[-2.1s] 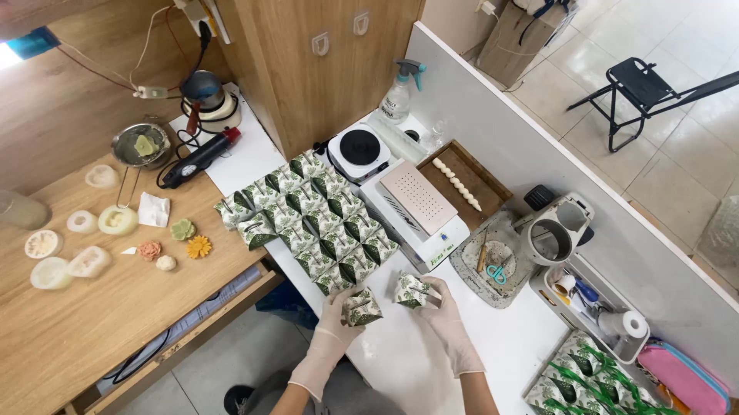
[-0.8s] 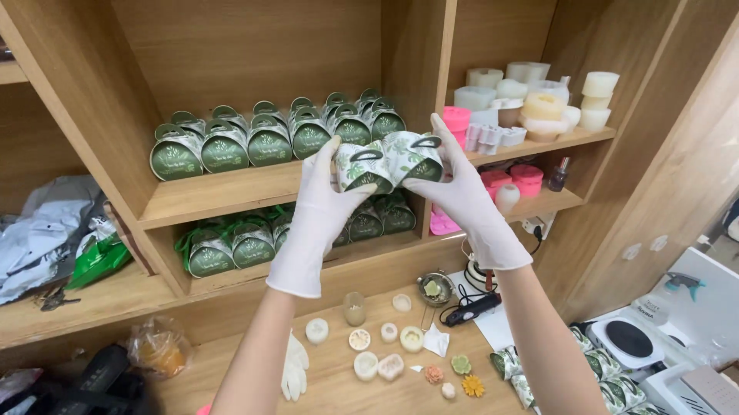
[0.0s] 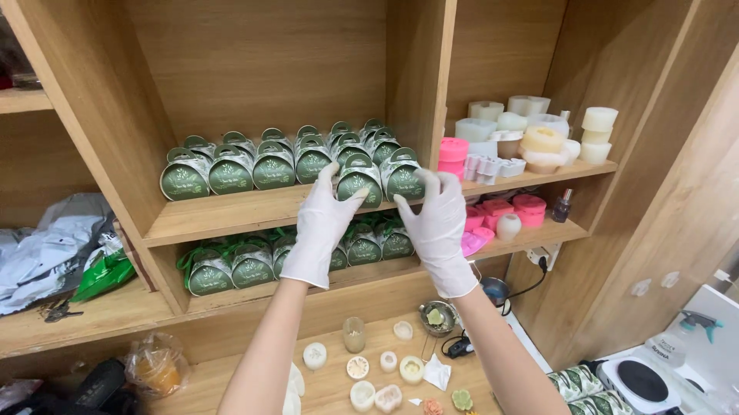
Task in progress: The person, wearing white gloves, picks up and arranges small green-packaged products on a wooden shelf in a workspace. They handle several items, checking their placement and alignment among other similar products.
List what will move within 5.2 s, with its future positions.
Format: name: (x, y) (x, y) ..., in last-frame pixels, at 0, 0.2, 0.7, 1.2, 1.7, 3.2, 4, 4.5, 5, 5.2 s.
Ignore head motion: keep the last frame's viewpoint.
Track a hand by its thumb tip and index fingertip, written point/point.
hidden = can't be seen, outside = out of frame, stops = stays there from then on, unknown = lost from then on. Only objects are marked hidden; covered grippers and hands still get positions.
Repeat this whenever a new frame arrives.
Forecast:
green leaf-print gift box: (358, 184) (362, 184) (381, 178) stops
green leaf-print gift box: (403, 178) (406, 175) (426, 170) stops
green leaf-print gift box: outside outside outside outside outside outside outside outside (389, 383) (383, 380)
left hand: (367, 193)/(334, 165) (371, 203)/(338, 177) (382, 223)/(365, 188) (465, 336)/(456, 292) outside outside outside outside outside/(290, 382) outside/(282, 377)
right hand: (397, 200)/(423, 168) (388, 215)/(393, 189) (388, 214)/(389, 183) (456, 343)/(461, 317) outside outside unknown

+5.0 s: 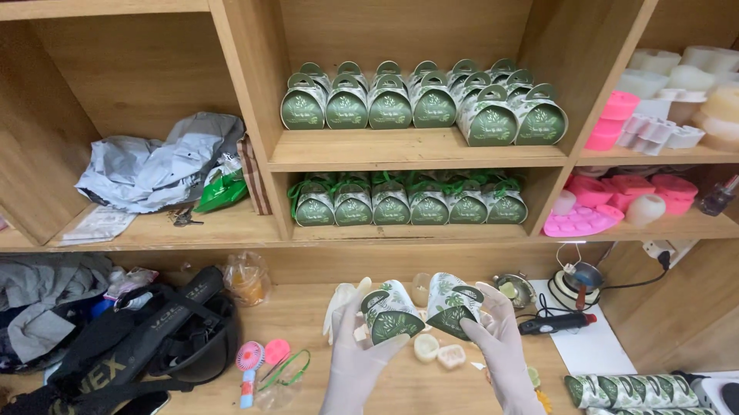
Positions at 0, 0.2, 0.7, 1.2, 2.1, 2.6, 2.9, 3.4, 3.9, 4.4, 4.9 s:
green leaf-print gift box: (391, 314) (388, 309) (376, 298) (370, 260) (316, 145) (348, 126) (357, 119) (350, 123) hidden hidden hidden
green leaf-print gift box: (453, 305) (447, 303) (439, 290) (439, 248) (376, 139) (385, 123) (388, 115) (404, 128) stops
left hand: (407, 345)/(370, 287) (403, 340)/(366, 282) (392, 327)/(354, 270) (385, 291)/(346, 228) (331, 170)/(301, 112) (357, 143)/(331, 112) (367, 137)/(341, 105) (364, 144)/(334, 106) (476, 254)/(463, 234) outside outside
right hand: (466, 325)/(479, 287) (459, 322)/(472, 282) (451, 304)/(458, 266) (447, 270)/(463, 221) (372, 159)/(400, 112) (379, 144)/(383, 119) (366, 153)/(368, 120) (384, 192)/(397, 152) outside outside outside

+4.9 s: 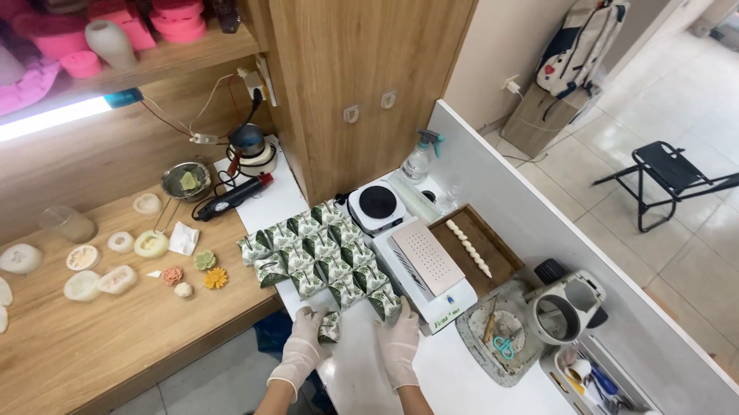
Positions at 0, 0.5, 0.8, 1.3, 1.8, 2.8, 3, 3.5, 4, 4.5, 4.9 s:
green leaf-print gift box: (329, 326) (334, 324) (307, 342) (144, 380) outside outside outside outside outside outside outside
green leaf-print gift box: (385, 303) (383, 320) (352, 337) (208, 349) outside outside outside outside outside outside outside
left hand: (329, 349)/(319, 304) (339, 342)/(321, 304) (312, 364)/(295, 320) (146, 405)/(122, 353) outside outside unknown
right hand: (374, 322)/(406, 297) (382, 336)/(403, 317) (358, 351)/(369, 319) (205, 374)/(212, 321) outside outside outside outside outside outside outside

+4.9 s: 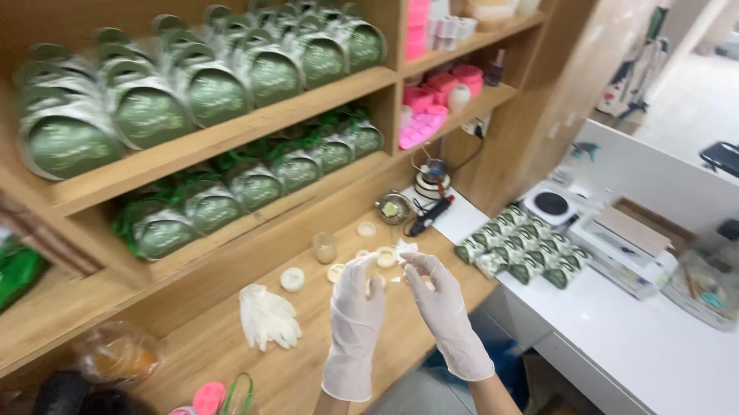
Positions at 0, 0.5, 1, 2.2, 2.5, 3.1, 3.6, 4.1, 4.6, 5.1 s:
green leaf-print gift box: (560, 274) (560, 274) (560, 274) (549, 294) (531, 296) (464, 302) (317, 315) (226, 268) (185, 262) (190, 249)
green leaf-print gift box: (576, 259) (576, 259) (576, 259) (558, 272) (554, 291) (506, 283) (378, 262) (83, 44) (21, 72) (35, 85)
left hand: (375, 281)/(371, 258) (521, 308)/(517, 299) (551, 289)/(530, 260) (557, 312)/(529, 287) (534, 342)/(514, 319) unknown
right hand: (408, 271)/(404, 256) (541, 286)/(538, 274) (560, 263)/(560, 251) (561, 286)/(558, 267) (562, 299)/(551, 285) unknown

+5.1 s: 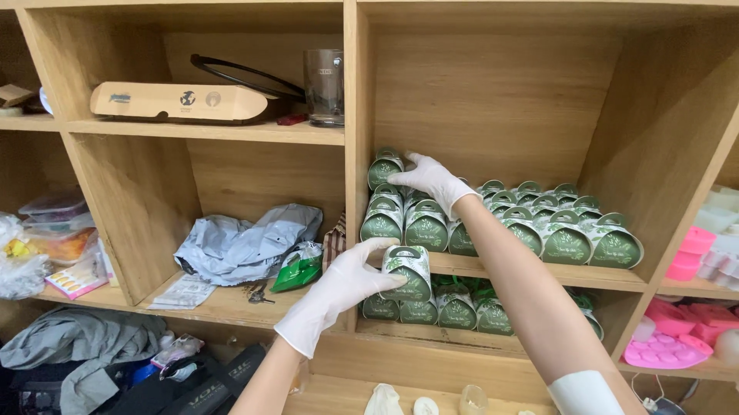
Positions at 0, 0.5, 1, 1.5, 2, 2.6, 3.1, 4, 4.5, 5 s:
green leaf-print gift box: (405, 273) (400, 232) (400, 227) (411, 215) (432, 190) (420, 175) (415, 169) (414, 180) stops
left hand: (402, 283)/(398, 244) (399, 242)/(388, 210) (401, 235)/(389, 203) (384, 219)/(378, 203) (290, 206)/(304, 203) (389, 258)/(389, 235) (389, 268)/(389, 244) (390, 264)/(389, 244) (401, 284)/(400, 265) (537, 408)/(539, 385)
right hand: (389, 180)/(407, 154) (419, 188)/(399, 175) (421, 250)/(404, 209) (429, 219)/(409, 196) (450, 194)/(440, 176) (434, 180)/(432, 162) (427, 173)/(432, 158) (419, 179)/(423, 167) (454, 184)/(449, 167) outside/(588, 402)

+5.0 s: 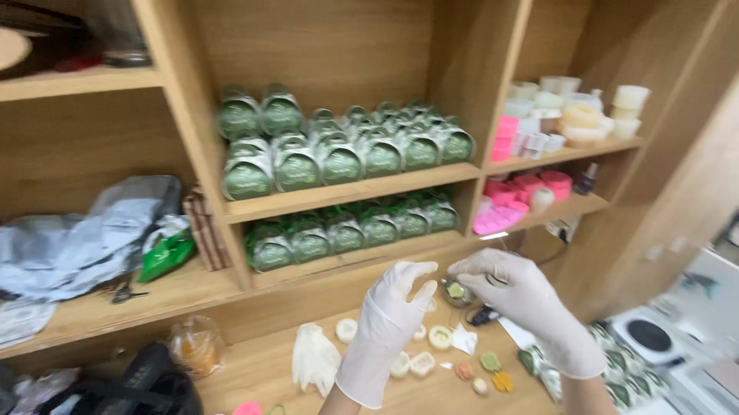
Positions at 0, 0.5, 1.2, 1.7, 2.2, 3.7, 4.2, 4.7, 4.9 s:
green leaf-print gift box: hidden hidden (627, 409) (627, 409) (606, 414) (430, 249) (344, 110) (321, 119) (321, 130)
left hand: (431, 287)/(430, 270) outside outside outside/(616, 409) outside/(594, 402) (433, 293)/(391, 222) (352, 251)/(330, 218) (350, 240)/(331, 219) (348, 240)/(330, 219)
right hand: (466, 281)/(462, 270) outside outside outside outside (446, 280)/(434, 219) (352, 131)/(356, 91) (330, 133)/(331, 103) (329, 141)/(328, 109)

